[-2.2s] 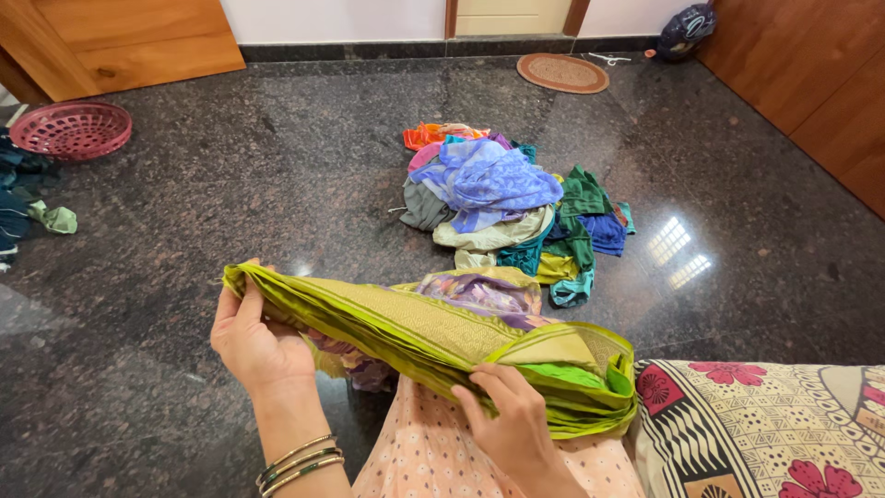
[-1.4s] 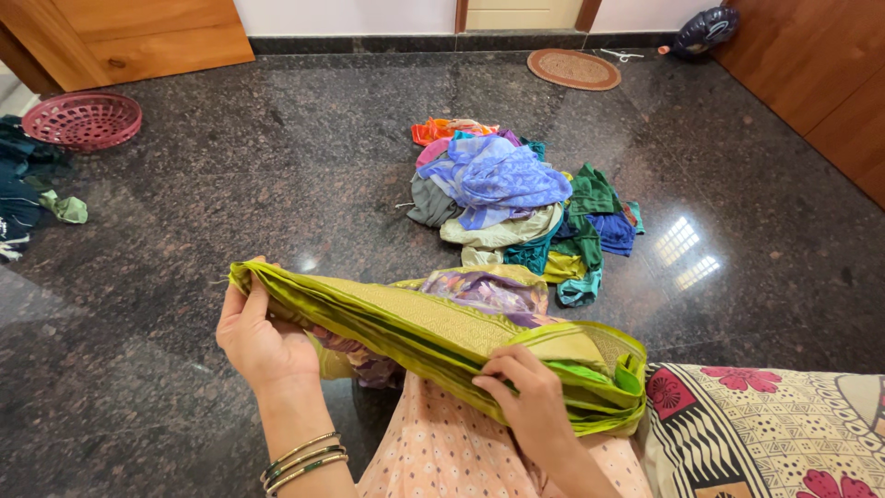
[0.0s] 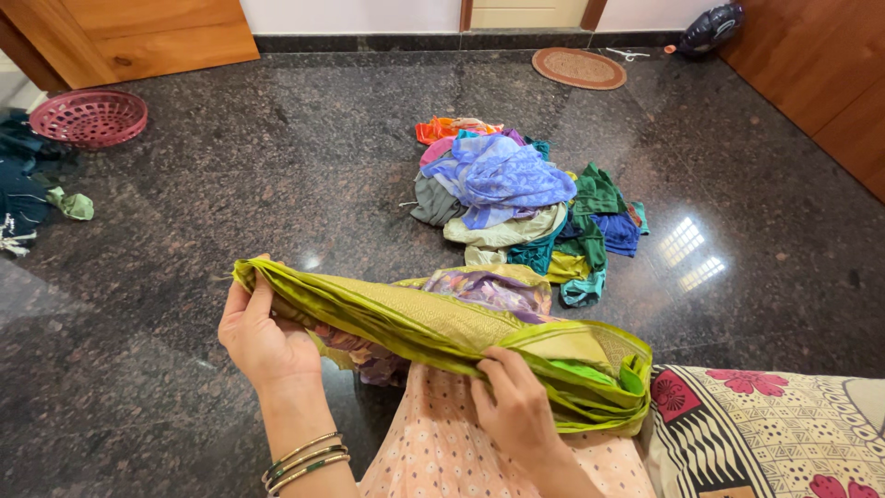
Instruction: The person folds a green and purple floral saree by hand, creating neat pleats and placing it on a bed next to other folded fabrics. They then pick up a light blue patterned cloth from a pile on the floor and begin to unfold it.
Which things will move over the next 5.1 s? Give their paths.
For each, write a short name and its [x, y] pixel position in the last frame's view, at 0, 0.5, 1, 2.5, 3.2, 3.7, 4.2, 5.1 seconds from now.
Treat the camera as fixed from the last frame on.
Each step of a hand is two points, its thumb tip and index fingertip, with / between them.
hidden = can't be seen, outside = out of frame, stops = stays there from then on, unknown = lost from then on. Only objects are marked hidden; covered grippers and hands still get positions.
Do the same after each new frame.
left hand: [258, 271]/[258, 258] [263, 272]/[262, 258] [268, 276]/[268, 261] [275, 276]/[272, 264] [274, 287]/[273, 276] [271, 273]/[271, 263] [269, 277]/[268, 268] [273, 286]/[270, 272]
right hand: [476, 377]/[482, 362] [488, 370]/[489, 362] [474, 373]/[469, 366] [476, 344]/[481, 340] [474, 353]/[480, 350] [505, 333]/[512, 332] [506, 331]/[514, 331] [449, 416]/[462, 388]

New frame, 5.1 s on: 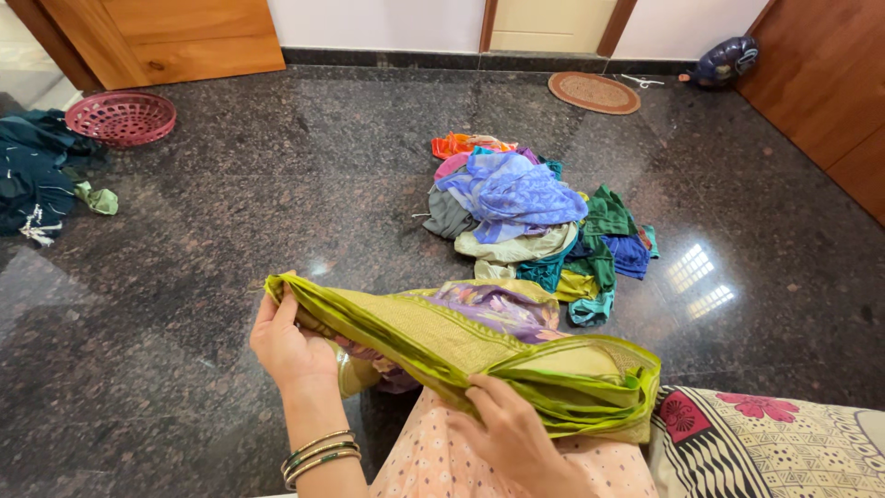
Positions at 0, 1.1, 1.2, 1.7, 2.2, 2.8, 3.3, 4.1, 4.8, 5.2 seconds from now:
green and purple floral saree: [460, 349] [464, 342] [465, 342] [463, 336] [468, 304] [467, 302] [470, 307] [405, 318] [368, 339] [364, 374]
left hand: [289, 288]/[286, 274] [291, 292]/[288, 282] [290, 293]/[288, 284] [293, 289]/[292, 280] [357, 256]/[358, 250] [457, 204]/[464, 199] [459, 246]/[471, 238] [208, 223]/[215, 210] [167, 316]/[161, 308] [154, 312]/[149, 305]
right hand: [456, 421]/[469, 394] [483, 344]/[489, 341] [491, 346]/[497, 341] [524, 361]/[530, 358] [588, 282]/[575, 260] [488, 319]/[516, 198] [507, 346]/[500, 322] [462, 371]/[479, 353] [536, 347]/[523, 334] [453, 462]/[437, 439]

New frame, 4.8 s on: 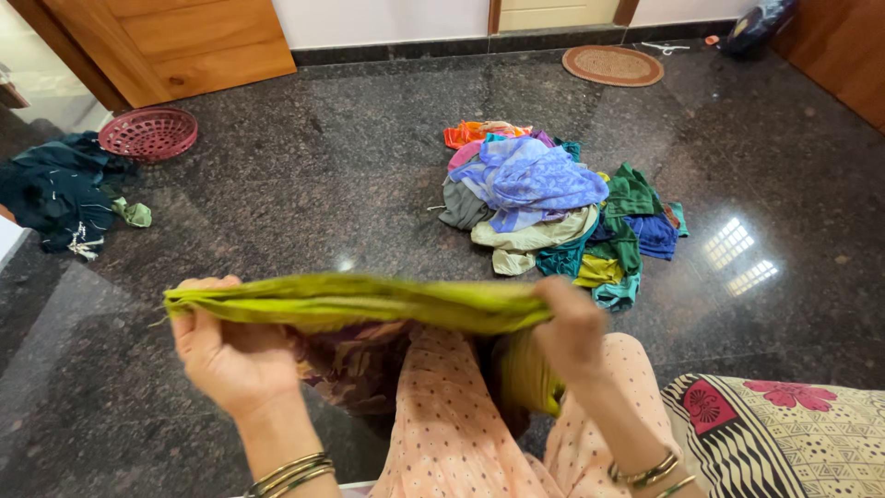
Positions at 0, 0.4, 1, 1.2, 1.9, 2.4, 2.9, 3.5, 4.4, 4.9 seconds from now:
green and purple floral saree: [380, 315] [381, 349] [374, 345] [376, 344] [379, 347] [380, 343] [380, 345] [381, 347] [381, 352] [382, 354]
right hand: [547, 317]/[532, 305] [473, 432]/[456, 410] [465, 341]/[465, 336] [436, 381]/[442, 370] [449, 375]/[461, 376] [439, 383]/[447, 377] [413, 392]/[423, 371] [450, 363]/[460, 367] [452, 375]/[457, 369] [471, 352]/[470, 349]

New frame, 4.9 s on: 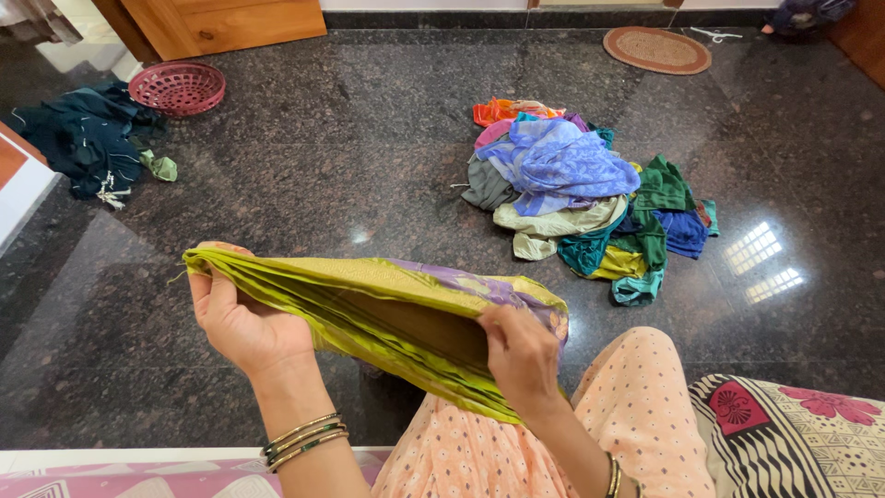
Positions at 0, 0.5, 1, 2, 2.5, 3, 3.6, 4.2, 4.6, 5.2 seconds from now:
right hand: [489, 326]/[487, 323] [439, 378]/[449, 357] [443, 368]/[449, 355] [450, 368]/[453, 356] [469, 357]/[473, 351] [473, 368]/[468, 362] [432, 386]/[438, 374] [450, 366]/[457, 350] [467, 360]/[468, 354] [490, 335]/[498, 322]

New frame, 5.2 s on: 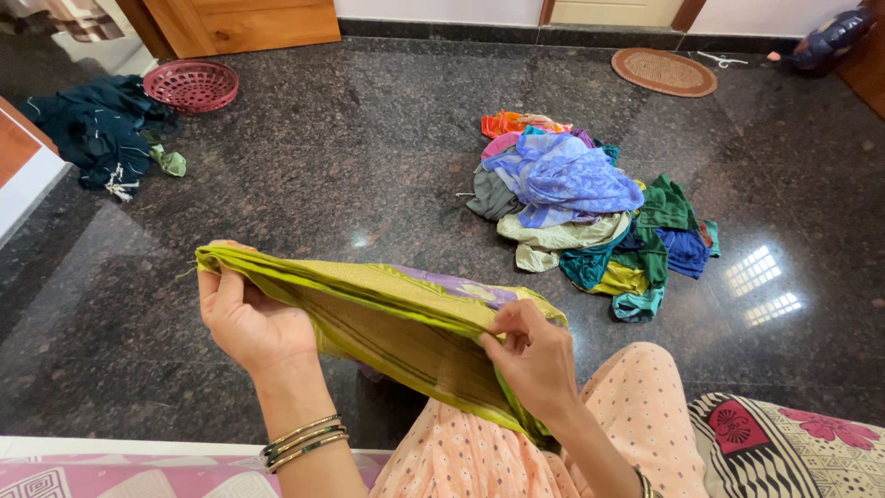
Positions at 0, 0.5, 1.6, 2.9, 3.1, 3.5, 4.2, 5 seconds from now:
green and purple floral saree: [401, 328] [400, 326] [400, 316] [481, 336] [463, 289] [471, 266] [456, 385] [482, 322]
left hand: [229, 256]/[221, 250] [220, 268]/[207, 263] [238, 259]/[236, 253] [533, 256]/[520, 252] [448, 210]/[445, 202] [345, 210]/[345, 188] [366, 315]/[378, 306] [414, 264]/[426, 259]
right hand: [487, 338]/[495, 325] [419, 415]/[431, 388] [486, 342]/[494, 348] [522, 301]/[562, 254] [541, 316]/[560, 279] [700, 188]/[706, 165] outside/[630, 472] [634, 382]/[624, 383]

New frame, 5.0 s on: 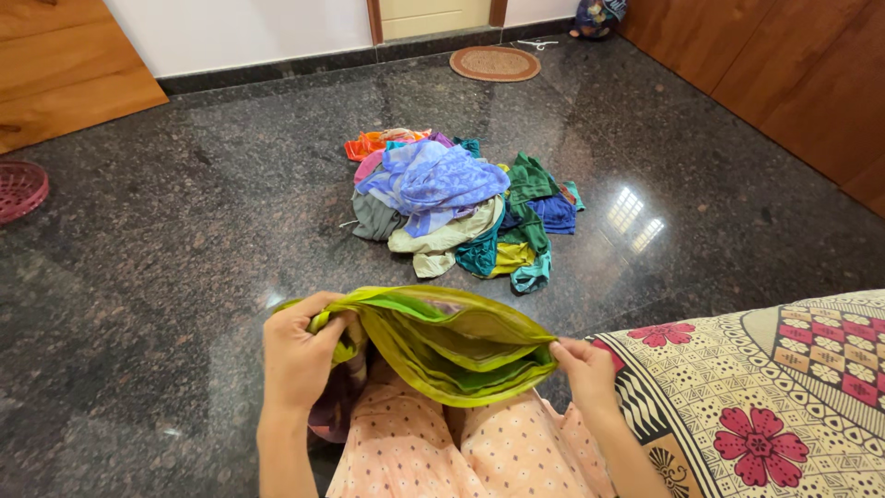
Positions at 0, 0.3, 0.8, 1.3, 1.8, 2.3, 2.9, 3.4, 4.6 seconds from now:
green and purple floral saree: [422, 346] [422, 348] [421, 383] [429, 427] [416, 416] [415, 319] [419, 317] [407, 421] [405, 340]
left hand: [345, 317]/[355, 308] [348, 312]/[357, 303] [348, 353]/[356, 340] [350, 403]/[358, 389] [343, 390]/[349, 375] [347, 293]/[353, 281] [349, 293]/[355, 284] [336, 406]/[342, 394] [344, 322]/[348, 312]
right hand: [556, 344]/[549, 348] [531, 376]/[525, 371] [519, 403]/[521, 366] [554, 404]/[551, 406] [536, 433]/[530, 413] [534, 348]/[530, 332] [543, 347]/[544, 334] [540, 437]/[531, 422] [520, 366]/[510, 347]

